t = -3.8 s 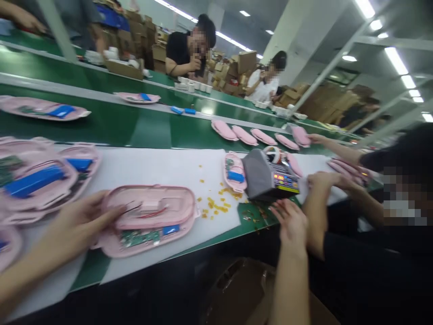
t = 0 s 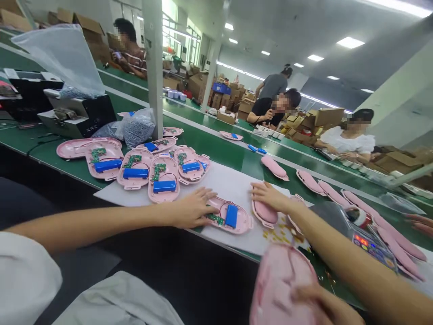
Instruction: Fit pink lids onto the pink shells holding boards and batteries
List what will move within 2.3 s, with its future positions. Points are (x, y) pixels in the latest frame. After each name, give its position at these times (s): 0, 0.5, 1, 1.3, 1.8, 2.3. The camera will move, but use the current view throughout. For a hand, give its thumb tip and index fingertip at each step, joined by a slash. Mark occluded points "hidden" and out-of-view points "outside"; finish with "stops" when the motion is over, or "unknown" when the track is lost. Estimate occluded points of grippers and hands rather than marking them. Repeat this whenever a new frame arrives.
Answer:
pink lid: (284, 289) (234, 207) (232, 205) (227, 200) (229, 197) (228, 193)
pink shell with board and battery: (227, 216) (213, 214) (220, 213) stops
left hand: (213, 227)/(219, 216) (189, 205)/(194, 210) (198, 190)/(196, 195) (214, 186)/(212, 189) (219, 201)/(219, 205) (219, 189)/(220, 177)
right hand: (262, 197)/(254, 199) (239, 200)/(240, 185) (243, 201)/(232, 186) (239, 200)/(227, 184) (241, 195)/(229, 185) (237, 184)/(225, 179)

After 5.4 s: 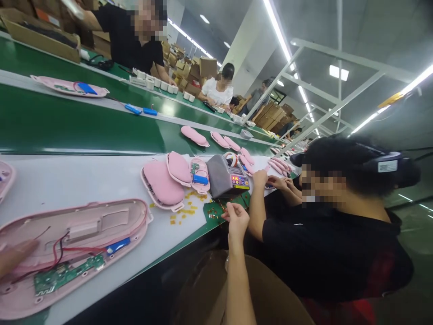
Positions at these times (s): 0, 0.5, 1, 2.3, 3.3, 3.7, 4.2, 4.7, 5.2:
pink lid: hidden hidden hidden (58, 265) (109, 128) (112, 139) stops
pink shell with board and battery: (78, 271) (78, 271) (78, 271) (57, 298) (112, 135) (114, 149) stops
pink lid: (179, 167) (179, 167) (179, 167) (179, 167) (191, 166) (192, 163) (94, 195) (145, 224) (148, 229)
pink shell with board and battery: (177, 176) (177, 176) (177, 176) (177, 176) (179, 172) (179, 168) (52, 251) (101, 277) (112, 275)

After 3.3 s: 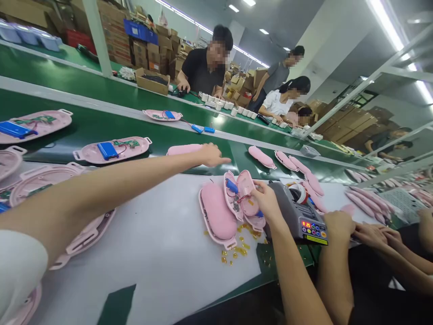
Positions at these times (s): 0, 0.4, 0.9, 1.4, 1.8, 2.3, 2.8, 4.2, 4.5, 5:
pink lid: (185, 150) (187, 163) stops
pink shell with board and battery: (185, 155) (187, 172) stops
pink lid: (247, 191) (250, 189) (180, 217) (208, 248) (211, 254) (206, 255) (185, 245) (166, 238) (172, 243) (175, 236)
pink shell with board and battery: (233, 194) (234, 191) (142, 266) (164, 292) (173, 300) (167, 309) (162, 299) stops
left hand: (227, 163)/(221, 159) (233, 171)/(233, 165) (104, 291)/(116, 254) outside (140, 309)/(149, 282) (130, 279)/(142, 274) (143, 264)/(141, 237) (150, 255)/(147, 237) (149, 268)/(146, 244) (131, 263)/(145, 245)
right hand: (251, 192)/(248, 183) (257, 194)/(257, 178) (179, 212)/(184, 220) (205, 266)/(226, 236) (215, 265)/(221, 254) (211, 271)/(217, 261) (182, 256)/(191, 245) (308, 244)/(305, 244) (288, 254)/(283, 255) (148, 249)/(152, 257)

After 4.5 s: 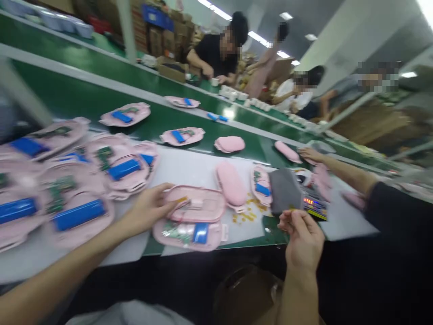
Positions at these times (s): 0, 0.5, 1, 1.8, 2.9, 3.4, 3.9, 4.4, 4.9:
pink lid: (193, 204) (191, 202) (189, 200) (189, 219) (223, 161) (236, 139) stops
pink shell with board and battery: (189, 234) (189, 234) (189, 234) (186, 242) (222, 170) (234, 145) stops
pink lid: (231, 183) (231, 183) (231, 183) (231, 183) (187, 208) (187, 208) (196, 210) (184, 213) (217, 193)
pink shell with board and battery: (229, 195) (229, 195) (229, 195) (229, 195) (191, 216) (187, 223) (196, 222) (183, 225) (200, 223)
left hand: (185, 206)/(179, 195) (171, 204)/(179, 195) (170, 204)/(178, 194) (159, 226)/(182, 217) (175, 195)/(175, 182) (182, 196)/(182, 188) (175, 187)/(173, 188) (162, 212)/(173, 195) (177, 220)/(184, 208)
right hand: (289, 211)/(285, 214) (181, 198)/(182, 206) (177, 197)/(179, 204) (189, 230)/(187, 214) unknown

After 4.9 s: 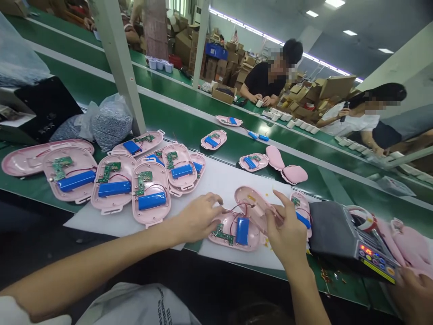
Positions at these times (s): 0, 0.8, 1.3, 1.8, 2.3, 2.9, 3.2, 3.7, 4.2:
pink lid: (256, 208) (244, 216) (242, 209) (236, 210) (230, 206) (225, 201) (224, 201) (228, 207) (225, 217)
pink shell with board and battery: (234, 231) (235, 231) (235, 231) (235, 231) (235, 231) (235, 231) (235, 231) (235, 231) (219, 226)
left hand: (220, 222)/(226, 214) (230, 200)/(235, 202) (234, 203)/(227, 185) (228, 202)/(230, 196) (225, 203)/(227, 194) (225, 199)/(225, 193) (223, 200)/(224, 193) (226, 205)/(228, 206) (236, 186)/(250, 185)
right hand: (269, 210)/(270, 194) (262, 212)/(260, 189) (249, 200)/(250, 180) (232, 200)/(233, 181) (236, 197)/(236, 202) (227, 195)/(231, 200) (225, 195)/(235, 195) (240, 202)/(240, 203) (226, 244)/(226, 203)

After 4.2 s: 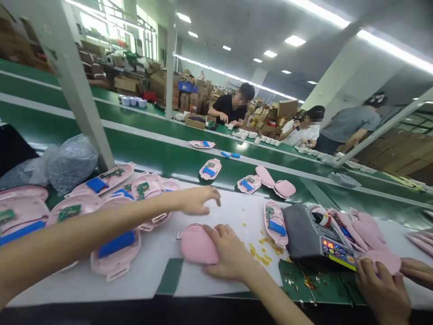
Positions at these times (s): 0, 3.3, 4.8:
pink lid: (200, 244) (263, 181) (263, 181)
pink shell with board and battery: (198, 256) (263, 187) (263, 187)
pink shell with board and battery: (210, 169) (211, 243) (210, 254)
left hand: (207, 210)/(221, 206) (196, 232)/(206, 230) (206, 227)/(202, 212)

